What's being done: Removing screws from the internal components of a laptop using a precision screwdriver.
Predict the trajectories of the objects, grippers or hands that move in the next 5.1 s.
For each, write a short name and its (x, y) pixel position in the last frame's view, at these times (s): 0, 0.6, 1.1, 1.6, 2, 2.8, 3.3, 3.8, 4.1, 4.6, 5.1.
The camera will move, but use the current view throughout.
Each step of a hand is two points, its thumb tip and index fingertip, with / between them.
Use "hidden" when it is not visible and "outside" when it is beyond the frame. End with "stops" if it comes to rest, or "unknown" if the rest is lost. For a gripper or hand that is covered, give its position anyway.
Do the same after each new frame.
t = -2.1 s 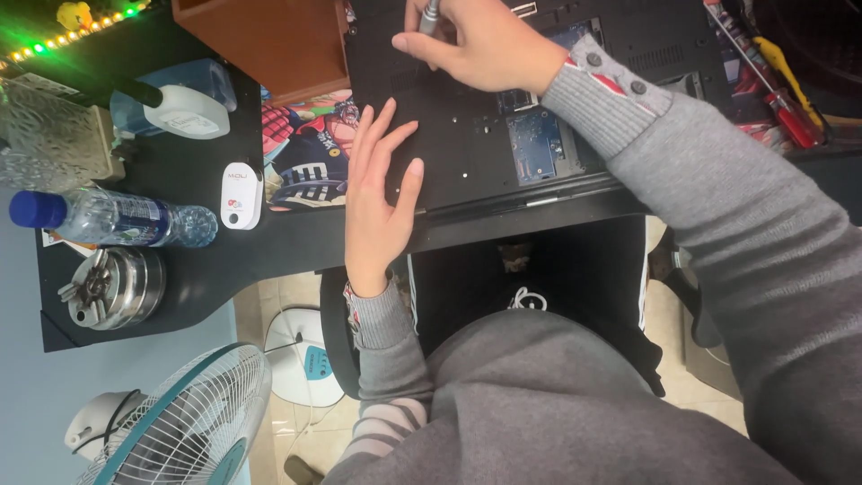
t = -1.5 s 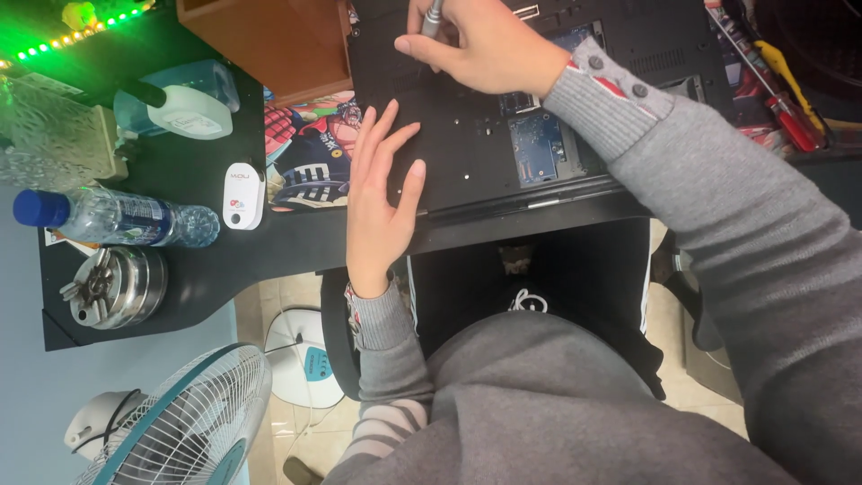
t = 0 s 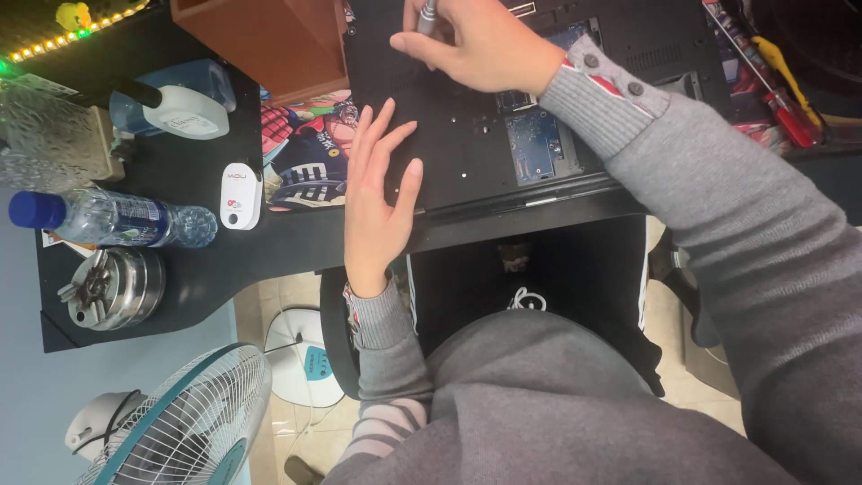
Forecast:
right hand: (397, 42)/(414, 44) (398, 39)/(415, 46) (398, 41)/(413, 40) (396, 46)/(413, 47) (393, 49)/(413, 46) (385, 32)/(407, 39) (384, 37)/(409, 46) (384, 37)/(408, 43) (383, 38)/(411, 47) (384, 29)/(407, 39) (384, 38)/(411, 45)

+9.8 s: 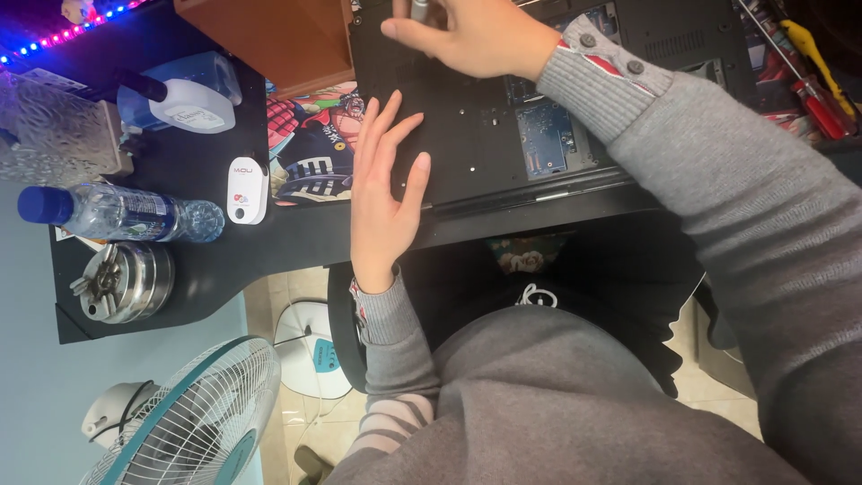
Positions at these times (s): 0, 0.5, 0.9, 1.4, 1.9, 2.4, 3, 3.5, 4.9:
right hand: (390, 26)/(405, 29) (386, 40)/(406, 47) (389, 28)/(408, 31) (388, 35)/(408, 36) (388, 37)/(409, 41) (390, 26)/(408, 30) (389, 27)/(409, 29) (386, 41)/(408, 45) (387, 43)/(406, 47)

